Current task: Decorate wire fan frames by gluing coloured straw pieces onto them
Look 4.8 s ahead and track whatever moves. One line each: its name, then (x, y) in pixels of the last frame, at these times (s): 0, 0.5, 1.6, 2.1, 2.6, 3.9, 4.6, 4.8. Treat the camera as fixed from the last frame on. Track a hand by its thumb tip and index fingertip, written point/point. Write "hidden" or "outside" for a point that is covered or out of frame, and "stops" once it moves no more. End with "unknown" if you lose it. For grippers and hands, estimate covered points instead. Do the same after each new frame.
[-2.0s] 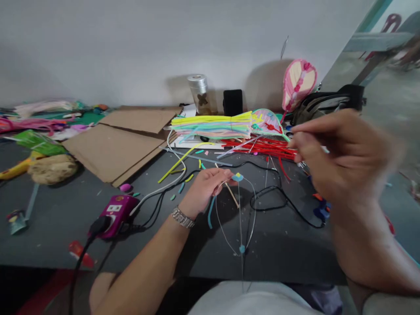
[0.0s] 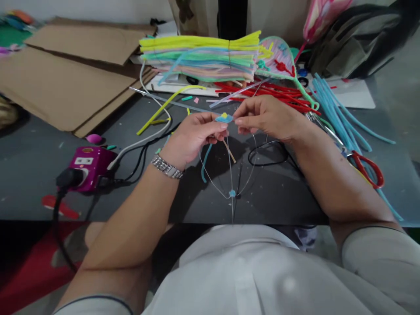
wire fan frame with blue joints: (229, 157) (229, 153) (217, 132) (240, 78) (239, 78) (232, 77) (231, 78) (231, 81)
left hand: (230, 126)/(224, 129) (226, 118)/(219, 123) (197, 91)/(201, 98) (250, 136)/(247, 134) (247, 133)/(243, 138) (242, 127)/(239, 136) stops
right hand: (232, 125)/(236, 125) (233, 114)/(242, 118) (230, 173)/(238, 175) (241, 142)/(243, 143) (237, 143)/(242, 148) (231, 148)/(238, 154) stops

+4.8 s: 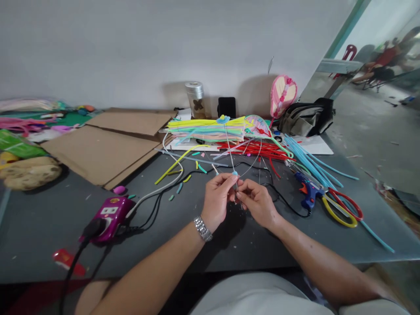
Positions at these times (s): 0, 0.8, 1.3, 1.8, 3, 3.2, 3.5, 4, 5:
wire fan frame with blue joints: (229, 147) (227, 144) (229, 146) (247, 149) (262, 153) (259, 152) (257, 151) (253, 150) (257, 150)
left hand: (239, 173)/(237, 179) (238, 176)/(236, 177) (237, 175)/(234, 180) (243, 178)/(239, 183) (245, 179)/(244, 186) (245, 179)/(244, 187) (245, 181)/(242, 185) (242, 179)/(237, 184) (241, 178)/(240, 184)
right hand: (234, 190)/(238, 196) (232, 192)/(236, 194) (234, 195)/(236, 194) (245, 177)/(246, 176) (245, 178)/(248, 182) (245, 177)/(248, 182) (245, 177)/(247, 181) (241, 179)/(243, 180) (242, 178)/(244, 180)

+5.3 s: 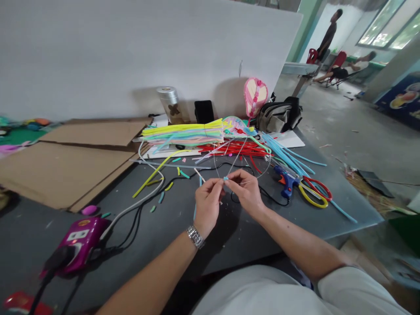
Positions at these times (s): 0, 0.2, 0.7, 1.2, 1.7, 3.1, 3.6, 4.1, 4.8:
wire fan frame with blue joints: (239, 155) (237, 153) (235, 151) (229, 153) (232, 154) (200, 142) (185, 142) (188, 139) hidden
pink and cream heart fan: (255, 95) (255, 95) (255, 95) (255, 95) (255, 95) (255, 95) (259, 81) (263, 66) (197, 141)
left hand: (224, 180)/(226, 186) (226, 180)/(226, 188) (230, 182)/(227, 187) (232, 183)/(227, 186) (228, 183)/(223, 187) (204, 169)/(201, 175) (194, 165)/(189, 171) (191, 164)/(191, 170) (196, 171)/(196, 175)
right hand: (224, 181)/(227, 180) (225, 180)/(228, 180) (226, 178)/(230, 180) (227, 178)/(230, 181) (225, 180)/(229, 183) (237, 155)/(238, 153) unknown

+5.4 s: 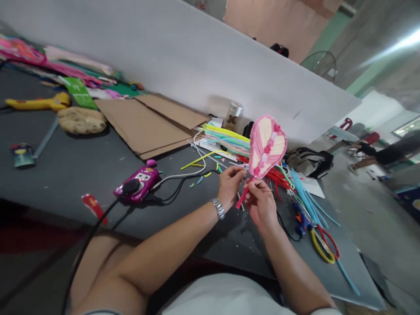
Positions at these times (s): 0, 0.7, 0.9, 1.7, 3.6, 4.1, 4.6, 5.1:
pink and cream heart fan: (267, 146) (266, 144) (266, 146) (271, 174) (301, 138) stops
green-rimmed pink fan with flowers: (276, 154) (276, 154) (276, 154) (276, 154) hidden (309, 146) (254, 148) (258, 148)
bundle of pastel pipe cleaners: (226, 140) (226, 140) (226, 140) (226, 140) (226, 140) (230, 149) (224, 170) (224, 170)
left hand: (248, 171)/(245, 172) (251, 172)/(248, 173) (251, 172)/(249, 173) (254, 186)/(249, 185) (244, 172)/(238, 171) (244, 172)/(239, 172) (248, 176)/(242, 175) (253, 178)/(247, 178)
right hand: (249, 183)/(251, 185) (247, 177)/(253, 179) (247, 176)/(252, 178) (262, 193)/(257, 185) unknown

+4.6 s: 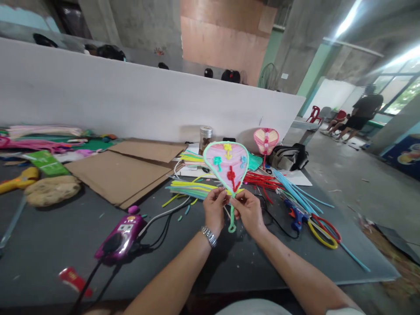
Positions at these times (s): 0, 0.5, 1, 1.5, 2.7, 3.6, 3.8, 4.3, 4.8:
wire fan frame with blue joints: (221, 166) (220, 166) (220, 167) (221, 167) (231, 167) (251, 179) (234, 198) (188, 250) (196, 252)
green-rimmed pink fan with flowers: (226, 164) (230, 163) (255, 136) (257, 135) (258, 139) stops
left hand: (228, 192)/(224, 192) (232, 192)/(229, 193) (224, 189)/(220, 190) (222, 189)/(219, 189) (233, 192)/(229, 192) (247, 208)/(243, 205) (243, 229)/(236, 227) (222, 272)/(214, 273) (214, 270)/(215, 260)
right hand: (228, 198)/(236, 202) (226, 194)/(233, 198) (246, 165)/(253, 170) (247, 152)/(248, 152) (230, 186)/(232, 187) (254, 214)/(252, 214) (241, 247)/(241, 249) (228, 282)/(225, 290) (234, 277)/(232, 285)

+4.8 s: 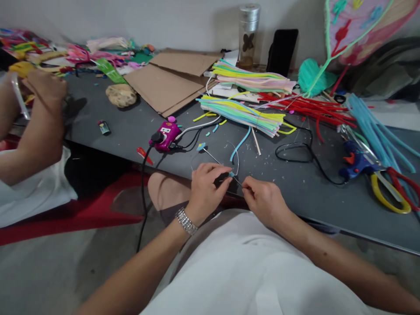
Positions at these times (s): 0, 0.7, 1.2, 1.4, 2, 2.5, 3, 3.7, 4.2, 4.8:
wire fan frame with blue joints: (216, 160) (216, 162) (215, 164) (215, 164) (240, 151) (225, 146) (204, 147) (194, 137) (190, 133) (209, 136)
left hand: (229, 177)/(232, 172) (230, 179)/(235, 177) (232, 178)/(236, 175) (234, 177)/(237, 174) (251, 149)/(251, 140) (237, 145)/(235, 141) (215, 137)/(211, 133) (206, 126)/(201, 117) (207, 129)/(202, 118) (202, 119)/(203, 108)
right hand: (247, 189)/(244, 193) (251, 189)/(250, 198) (255, 185)/(253, 193) (256, 181)/(254, 189) (273, 139)/(273, 151) (239, 133)/(245, 142) (198, 115)/(201, 122) (183, 102)/(195, 114) (183, 106)/(194, 119) (380, 156)/(379, 165)

